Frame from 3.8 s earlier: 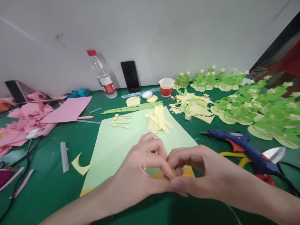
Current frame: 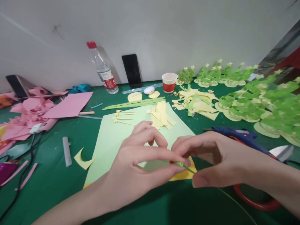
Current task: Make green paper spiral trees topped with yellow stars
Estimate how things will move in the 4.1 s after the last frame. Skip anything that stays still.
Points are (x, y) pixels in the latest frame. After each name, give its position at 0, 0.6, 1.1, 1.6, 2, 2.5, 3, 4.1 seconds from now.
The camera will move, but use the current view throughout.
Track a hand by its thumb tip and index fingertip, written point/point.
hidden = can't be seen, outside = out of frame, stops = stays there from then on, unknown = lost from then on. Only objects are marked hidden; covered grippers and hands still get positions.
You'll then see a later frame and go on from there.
green paper strip: (190, 170) (197, 161) (200, 165) (202, 169) (198, 171) (207, 172) (199, 180) (215, 188)
left hand: (177, 161)/(184, 167) (180, 160)/(174, 167) (181, 163)/(175, 173) (177, 162)/(171, 174) (175, 163)/(168, 174) (180, 167)/(186, 167) (181, 167)/(184, 173) (182, 160)/(166, 171)
right hand: (185, 186)/(172, 172) (176, 165)/(175, 166) (185, 164)/(177, 173) (192, 164)/(190, 177) (186, 170)/(181, 177) (189, 163)/(184, 180) (180, 169)/(174, 163) (169, 179)/(173, 171)

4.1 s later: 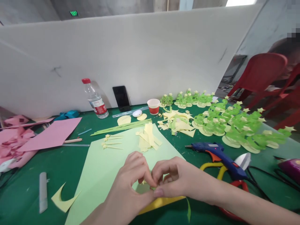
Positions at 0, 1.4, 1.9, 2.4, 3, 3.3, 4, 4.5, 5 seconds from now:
green paper strip: (187, 201) (173, 191) (173, 191) (171, 195) (165, 192) (165, 186) (163, 187) (159, 188) (160, 191)
thin stick with yellow star tip: (148, 185) (146, 187) (145, 187) (144, 189) hidden hidden (147, 186) (147, 185) (151, 186)
left hand: (163, 180)/(151, 193) (168, 195)/(153, 194) (167, 195)/(153, 195) (168, 194)/(149, 199) (163, 189)/(153, 204) (162, 185)/(158, 192) (160, 185)/(156, 194) (164, 186)/(157, 195) (165, 190)/(160, 198)

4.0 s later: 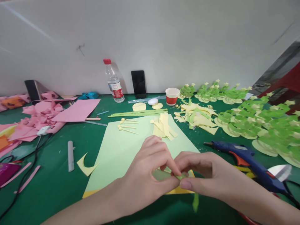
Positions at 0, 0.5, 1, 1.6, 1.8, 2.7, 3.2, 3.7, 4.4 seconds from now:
green paper strip: (185, 177) (179, 177) (180, 180) (195, 181) (184, 173) (181, 176) (180, 182) (180, 179) (179, 184)
left hand: (181, 175)/(177, 182) (183, 176)/(176, 183) (184, 181)/(179, 186) (184, 175)/(187, 179) (182, 173)/(192, 178) (186, 182)/(187, 186) (191, 188)/(188, 193) (188, 184)/(186, 188) (189, 188)/(179, 190)
right hand: (172, 182)/(171, 184) (170, 181)/(174, 184) (173, 186)/(177, 186) (175, 177)/(179, 179) (177, 174)/(180, 178) (174, 184)/(176, 184) (176, 188)/(180, 189) (175, 186)/(180, 188) (172, 191)/(180, 192)

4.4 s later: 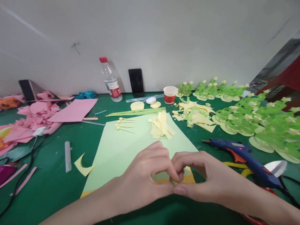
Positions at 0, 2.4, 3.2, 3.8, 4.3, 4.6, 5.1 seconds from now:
green paper strip: (175, 182) (171, 165) (175, 153) (175, 154) (171, 148) (173, 152) (177, 156)
left hand: (185, 186)/(175, 189) (180, 170)/(183, 169) (169, 147)/(175, 141) (175, 158)/(183, 150) (170, 152)/(175, 145) (175, 157)/(177, 146) (176, 156)/(177, 146)

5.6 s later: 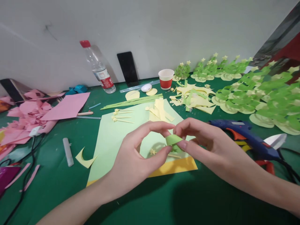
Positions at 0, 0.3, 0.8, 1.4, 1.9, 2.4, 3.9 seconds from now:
green paper strip: (174, 142) (180, 140) (175, 137) (184, 125) (182, 156) (184, 146) (191, 144)
left hand: (167, 147)/(176, 131) (164, 140)/(171, 136) (171, 140)/(167, 153) (172, 142)/(160, 157) (183, 156)/(181, 168) (171, 141)/(154, 146) (178, 152)/(169, 153)
right hand: (176, 140)/(176, 144) (180, 135)/(178, 140) (182, 132)/(177, 135) (216, 97)/(209, 97) (179, 151)/(174, 157) (189, 139)/(201, 153) (195, 152)/(201, 162)

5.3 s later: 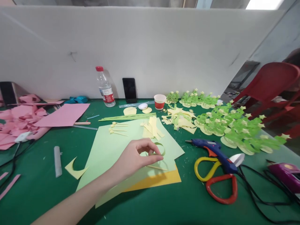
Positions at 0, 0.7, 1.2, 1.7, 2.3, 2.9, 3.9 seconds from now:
green paper strip: (158, 152) (168, 158) (176, 178) (166, 142) (164, 142) (164, 147) (178, 146)
left hand: (165, 158)/(158, 160) (170, 167)/(165, 171) (172, 169)/(167, 170) (156, 137)/(158, 135) (163, 149)/(162, 138) (170, 159)/(164, 157) (156, 140)/(163, 139)

